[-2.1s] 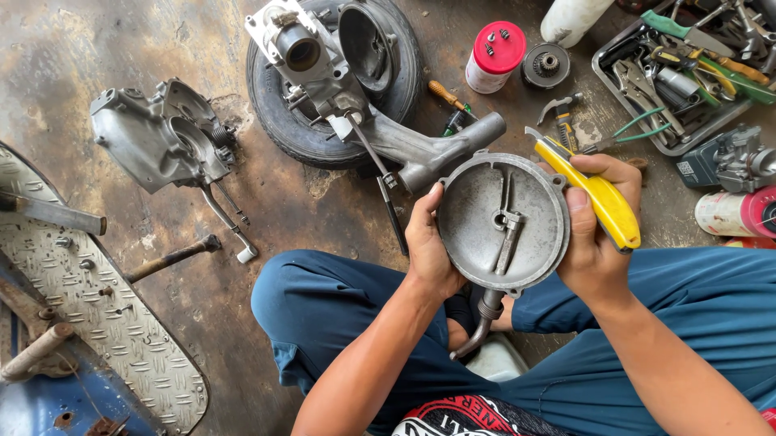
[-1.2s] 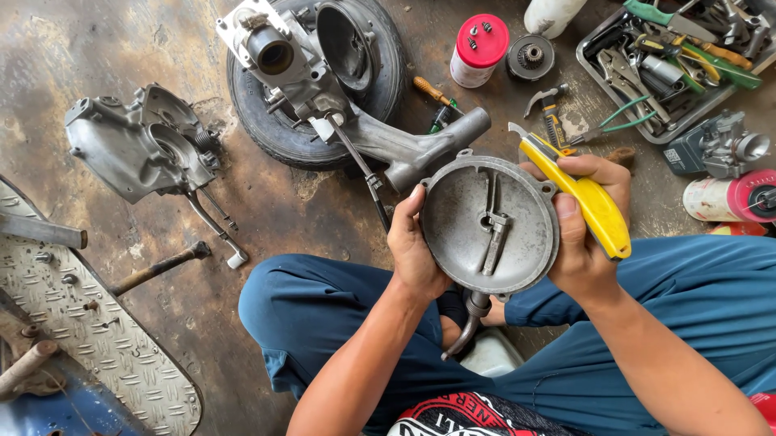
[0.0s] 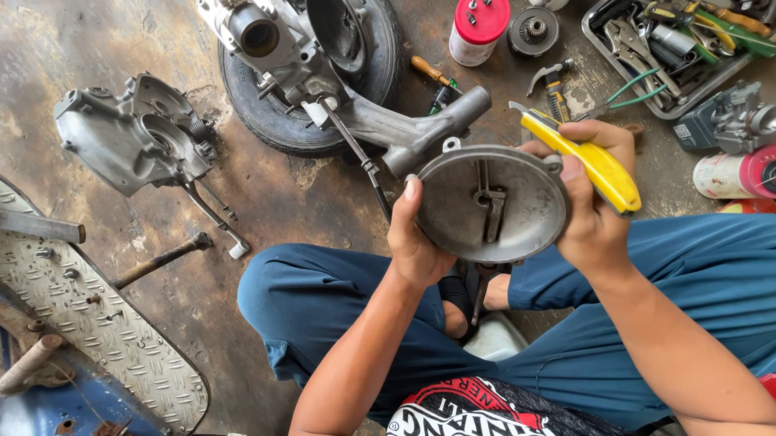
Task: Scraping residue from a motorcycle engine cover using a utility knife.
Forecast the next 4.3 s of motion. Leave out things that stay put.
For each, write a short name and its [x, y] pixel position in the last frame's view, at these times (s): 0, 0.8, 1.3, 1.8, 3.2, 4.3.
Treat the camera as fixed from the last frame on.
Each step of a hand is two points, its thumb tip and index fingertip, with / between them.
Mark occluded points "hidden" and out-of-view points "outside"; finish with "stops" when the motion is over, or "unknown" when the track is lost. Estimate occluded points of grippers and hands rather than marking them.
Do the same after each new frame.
round metal engine cover: [491, 203] [492, 199] [493, 201] [500, 203] [503, 219] [493, 224]
yellow utility knife: [584, 157] [582, 158] [578, 160] [593, 158] [641, 161] [625, 306]
left hand: [411, 182]/[462, 160] [411, 187]/[466, 183] [412, 181]/[467, 173] [460, 213]/[471, 177] [471, 226]/[483, 192] [472, 228]/[484, 198]
right hand: [564, 162]/[568, 130] [573, 151]/[565, 135] [567, 152]/[559, 140] [580, 152]/[571, 136] [625, 175]/[652, 123] [545, 276]/[576, 249]

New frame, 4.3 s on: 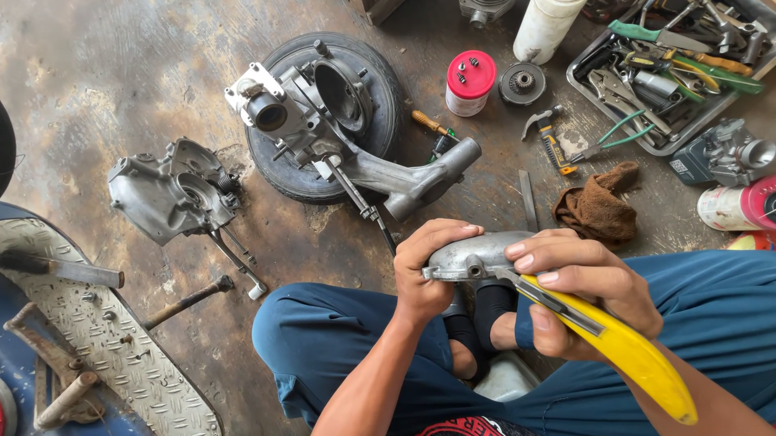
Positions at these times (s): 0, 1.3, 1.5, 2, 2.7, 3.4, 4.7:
yellow utility knife: [610, 334] [588, 326] [597, 316] [583, 323] [581, 318] [584, 314] [583, 310]
left hand: [469, 260]/[476, 231] [463, 262]/[475, 229] [463, 261]/[473, 226] [462, 236]/[478, 226] stops
right hand: [534, 306]/[558, 280] [513, 294]/[535, 271] [520, 286]/[542, 263] [510, 288]/[528, 269] [514, 283]/[532, 266] [514, 279]/[534, 262] [513, 278]/[528, 258]

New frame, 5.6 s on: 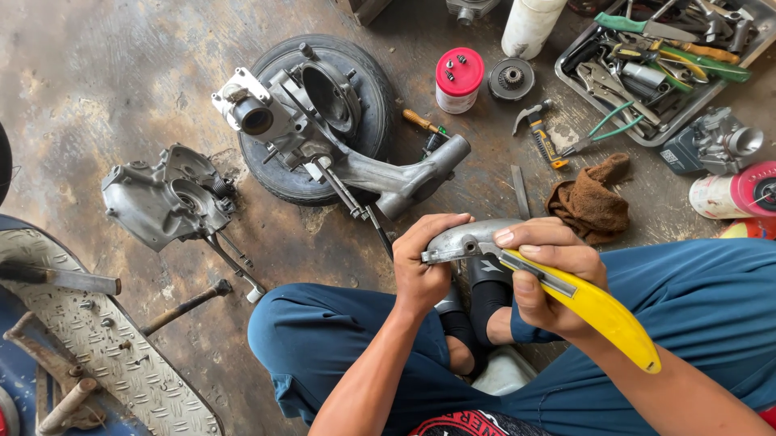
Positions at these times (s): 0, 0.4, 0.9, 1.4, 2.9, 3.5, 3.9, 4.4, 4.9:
round metal engine cover: [479, 239] [480, 245] [484, 251] [484, 251] [473, 236] [462, 230] stops
yellow utility knife: [584, 299] [602, 264] [603, 249] [606, 253] [614, 307] [578, 298] [576, 298] [563, 303] [592, 258]
left hand: [450, 231]/[469, 217] [457, 233]/[468, 217] [470, 237]/[472, 228] [469, 238]/[472, 228] [448, 253]/[458, 219] [436, 229]/[453, 218] [436, 228]/[451, 216] [431, 227]/[450, 215] [450, 248]/[459, 220]
right hand: [510, 274]/[524, 253] [530, 257]/[535, 227] [519, 246]/[527, 230] [516, 250]/[525, 237] [527, 274]/[549, 251] [499, 258]/[512, 242] [498, 254]/[512, 243] [489, 257]/[502, 244] [505, 246]/[513, 226]

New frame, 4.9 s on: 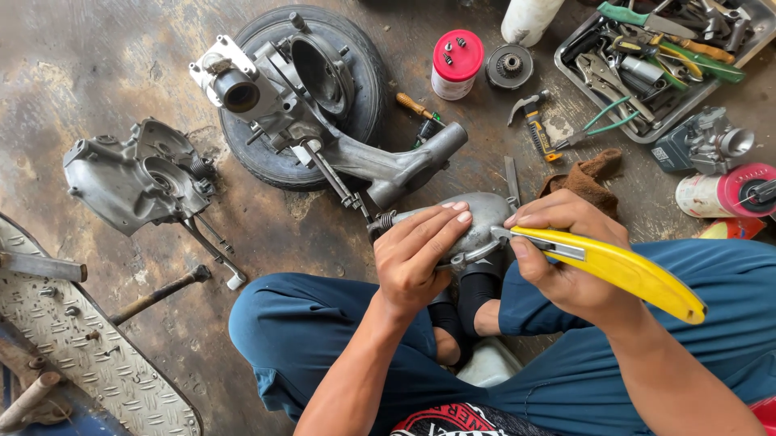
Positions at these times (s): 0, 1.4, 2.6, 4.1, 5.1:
round metal engine cover: [474, 226] [483, 235] [482, 242] [485, 248] [484, 258]
yellow utility knife: [606, 260] [620, 250] [597, 224] [592, 215] [563, 212]
left hand: [456, 243]/[468, 216] [459, 251]/[481, 219] [451, 248]/[480, 221] [457, 251]/[489, 228] [452, 251]/[497, 238]
right hand: [514, 245]/[526, 224] [530, 251]/[537, 229] [523, 243]/[525, 226] [517, 257]/[519, 232] [504, 261]/[503, 247]

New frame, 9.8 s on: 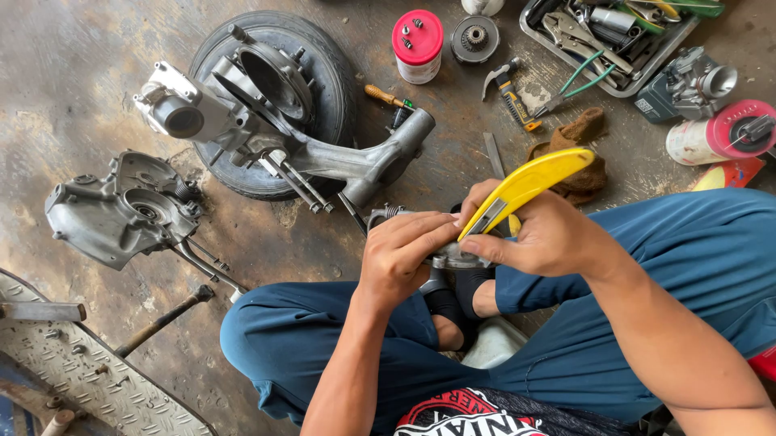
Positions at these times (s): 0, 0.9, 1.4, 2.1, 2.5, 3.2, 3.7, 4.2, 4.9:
yellow utility knife: [520, 187] [560, 233] [554, 231] [547, 226] [547, 222] [545, 222] [543, 228] [542, 234] [549, 223]
left hand: [416, 238]/[464, 224] [408, 244]/[454, 214] [408, 244]/[456, 215] [417, 238]/[461, 216] [417, 241]/[460, 214] [416, 240]/[461, 217] [414, 241]/[460, 217] [412, 242]/[460, 216] [419, 221]/[457, 221]
right hand: [473, 245]/[472, 230] [472, 256]/[475, 246] [469, 252]/[468, 241] stops

